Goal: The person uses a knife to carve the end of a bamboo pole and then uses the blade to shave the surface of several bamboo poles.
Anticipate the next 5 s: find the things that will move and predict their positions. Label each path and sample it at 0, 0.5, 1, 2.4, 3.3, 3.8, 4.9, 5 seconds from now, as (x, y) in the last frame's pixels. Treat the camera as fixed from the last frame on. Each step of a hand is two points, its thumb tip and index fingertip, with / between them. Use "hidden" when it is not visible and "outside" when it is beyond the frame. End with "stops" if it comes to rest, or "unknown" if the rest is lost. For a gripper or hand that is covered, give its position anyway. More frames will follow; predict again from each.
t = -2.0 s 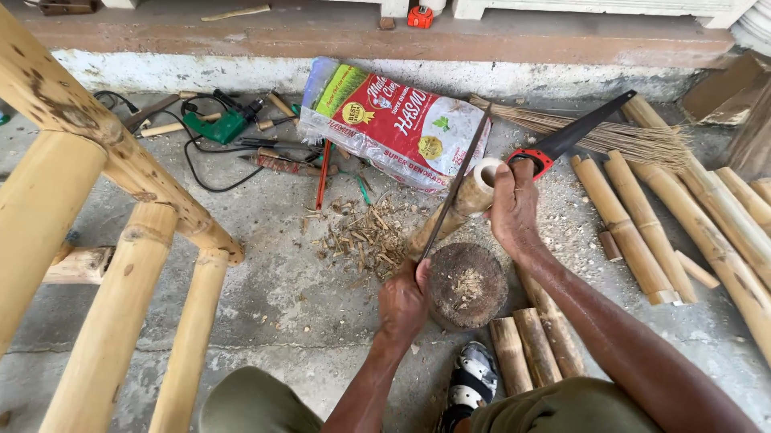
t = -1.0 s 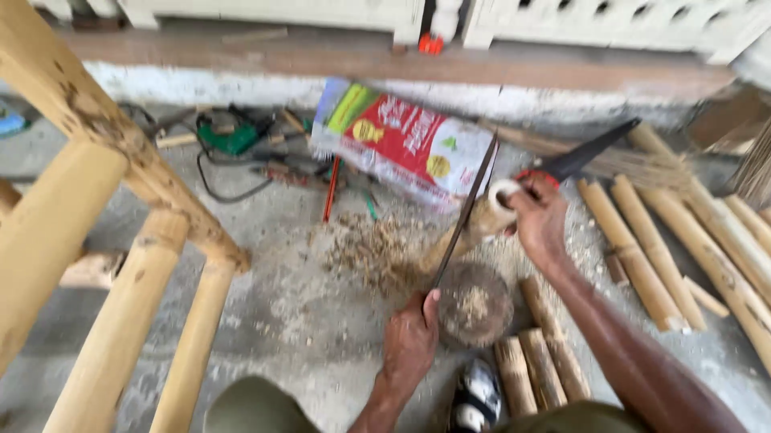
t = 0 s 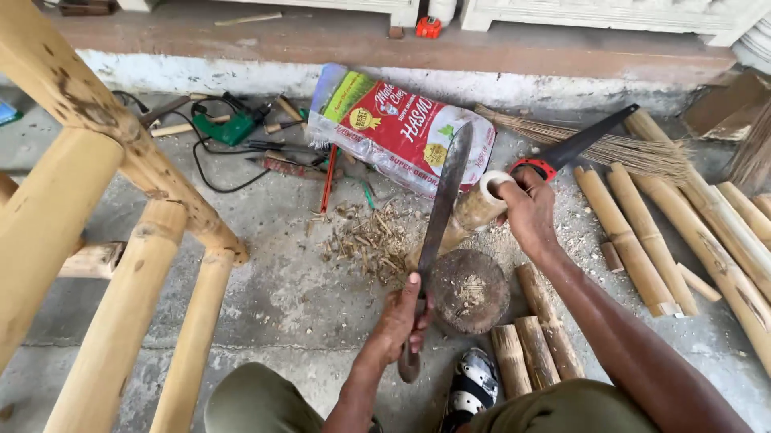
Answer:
long dark machete: (434, 238) (470, 174) (444, 233) (450, 226) (442, 222) (445, 227) (452, 211) (464, 176)
left hand: (417, 278)/(427, 300) (436, 265)/(443, 255) (437, 280)/(446, 302) (426, 284)/(428, 287) (427, 273)/(420, 278) (425, 282)/(429, 300) (427, 284)/(434, 294) (432, 270)/(443, 275)
right hand: (504, 184)/(501, 186) (502, 182)/(503, 188) (492, 189)/(501, 179) (488, 224)/(508, 189) (484, 223)/(505, 186) stops

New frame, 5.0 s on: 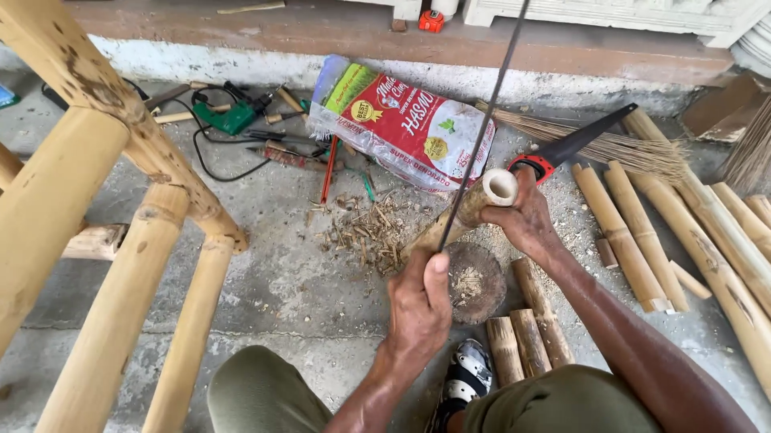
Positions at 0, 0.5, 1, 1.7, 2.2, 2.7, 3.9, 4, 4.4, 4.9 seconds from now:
long dark machete: (470, 168) (448, 234) (507, 169) (453, 230) (458, 227) (460, 227) (452, 214) (453, 221) (472, 190) (470, 181)
short hollow bamboo pole: (463, 215) (467, 220) (465, 219) (463, 232) (469, 224) (471, 223) (462, 218) (462, 229) (459, 232) (459, 225)
left hand: (437, 260)/(446, 265) (432, 286)/(433, 306) (450, 266)/(453, 252) (429, 285)/(434, 307) (431, 280)/(433, 297) (432, 280)/(435, 296) (430, 271)/(425, 287) (429, 272)/(429, 291) (433, 275)/(440, 268) (436, 259)/(441, 277)
right hand: (483, 215)/(509, 187) (487, 220)/(515, 189) (483, 224)/(509, 190) (486, 234)/(515, 197) (494, 228)/(519, 196) (495, 226)/(519, 192) (478, 225)/(505, 193) (477, 229)/(503, 195) (472, 236)/(501, 205) (477, 228)/(505, 196)

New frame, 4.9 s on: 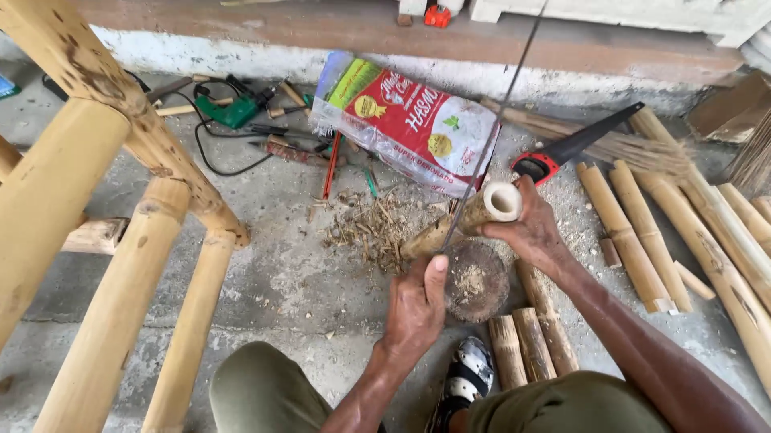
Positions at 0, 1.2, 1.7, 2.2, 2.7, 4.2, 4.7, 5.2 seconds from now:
long dark machete: (473, 178) (458, 225) (450, 231) (447, 224) (451, 222) (438, 254) (465, 241) (465, 232)
short hollow bamboo pole: (461, 223) (466, 222) (462, 228) (458, 226) (462, 223) (463, 248) stops
left hand: (438, 257)/(443, 276) (433, 279)/(432, 294) (427, 278)/(428, 295) (425, 276)/(424, 285) (430, 273)/(432, 284) (424, 303)/(424, 323) (433, 295)/(432, 315) (438, 292)/(438, 313)
right hand: (480, 226)/(508, 193) (489, 232)/(516, 199) (486, 228)/(514, 196) (480, 230)/(505, 192) (479, 235)/(507, 202) (486, 274)/(504, 227) stops

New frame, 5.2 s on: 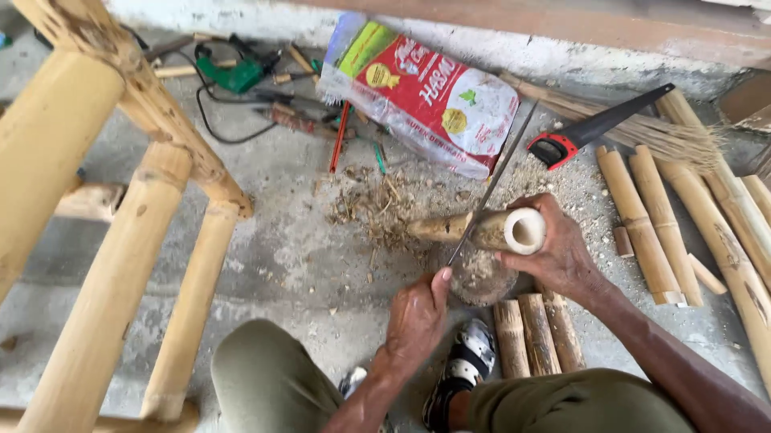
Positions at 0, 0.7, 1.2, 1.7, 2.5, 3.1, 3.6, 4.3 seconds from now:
long dark machete: (478, 212) (511, 182) (476, 213) (476, 214) (447, 235) (511, 205) (542, 190) (432, 243)
left hand: (446, 274)/(445, 295) (457, 274)/(455, 280) (449, 276)/(452, 286) (446, 276)/(450, 293) (423, 280)/(426, 303) (459, 277)/(453, 296) (467, 277)/(460, 292) (423, 293)/(422, 298)
right hand: (498, 258)/(519, 211) (503, 254)/(526, 205) (501, 253)/(523, 205) (501, 249)/(527, 203) (503, 249)/(532, 202) (506, 257)/(534, 206) (506, 258)/(537, 207) (513, 254)/(541, 208)

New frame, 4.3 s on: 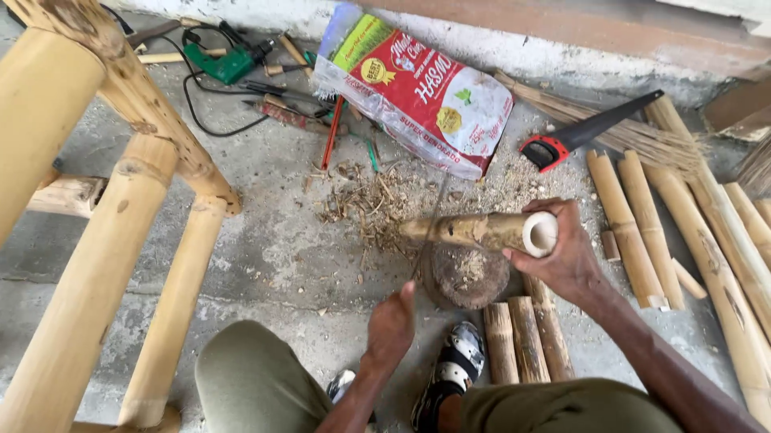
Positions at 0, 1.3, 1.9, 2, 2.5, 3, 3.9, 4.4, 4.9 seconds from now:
long dark machete: (426, 244) (486, 203) (525, 190) (478, 215) (438, 235) (535, 194) (497, 221) (479, 227) (446, 235)
left hand: (417, 293)/(415, 299) (447, 270)/(447, 292) (457, 271)/(455, 289) (445, 270)/(444, 286) (418, 281)/(419, 301) (459, 282)/(457, 291) (454, 281)/(453, 294) (439, 279)/(435, 296) (427, 283)/(423, 302)
right hand: (508, 256)/(536, 211) (498, 243)/(533, 202) (499, 243)/(534, 200) (501, 245)/(533, 202) (508, 241)/(541, 198) (506, 262)/(532, 211) stops

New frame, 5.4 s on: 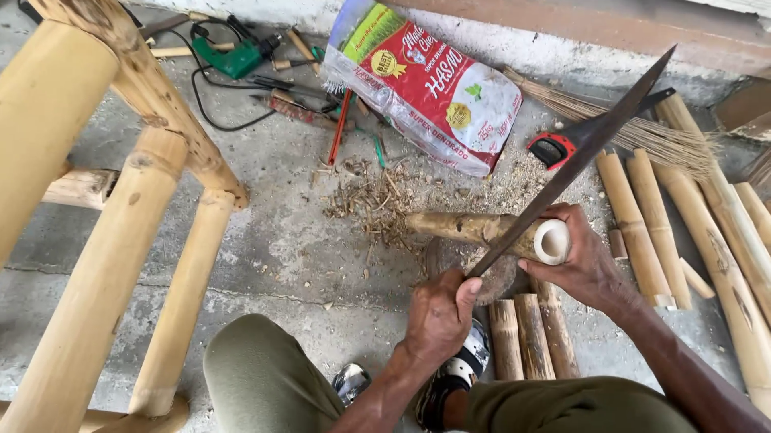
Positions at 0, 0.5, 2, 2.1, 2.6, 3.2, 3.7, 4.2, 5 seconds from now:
long dark machete: (540, 203) (503, 221) (545, 199) (551, 198) (549, 193) (435, 223) (495, 218) (481, 225) (444, 230)
left hand: (467, 280)/(461, 297) (459, 278)/(455, 294) (473, 275)/(464, 292) (467, 278)/(461, 292) (472, 274)/(465, 291) (421, 274)/(421, 299) (455, 274)/(450, 292) (449, 273)/(447, 293) (419, 278)/(416, 301)
right hand: (522, 265)/(544, 213) (519, 261)/(543, 210) (519, 262)/(546, 212) (518, 262)/(545, 211) (517, 255)/(548, 209) (518, 250)/(550, 204) (517, 255)/(548, 208) (516, 255)/(549, 209) (522, 242)/(556, 202)

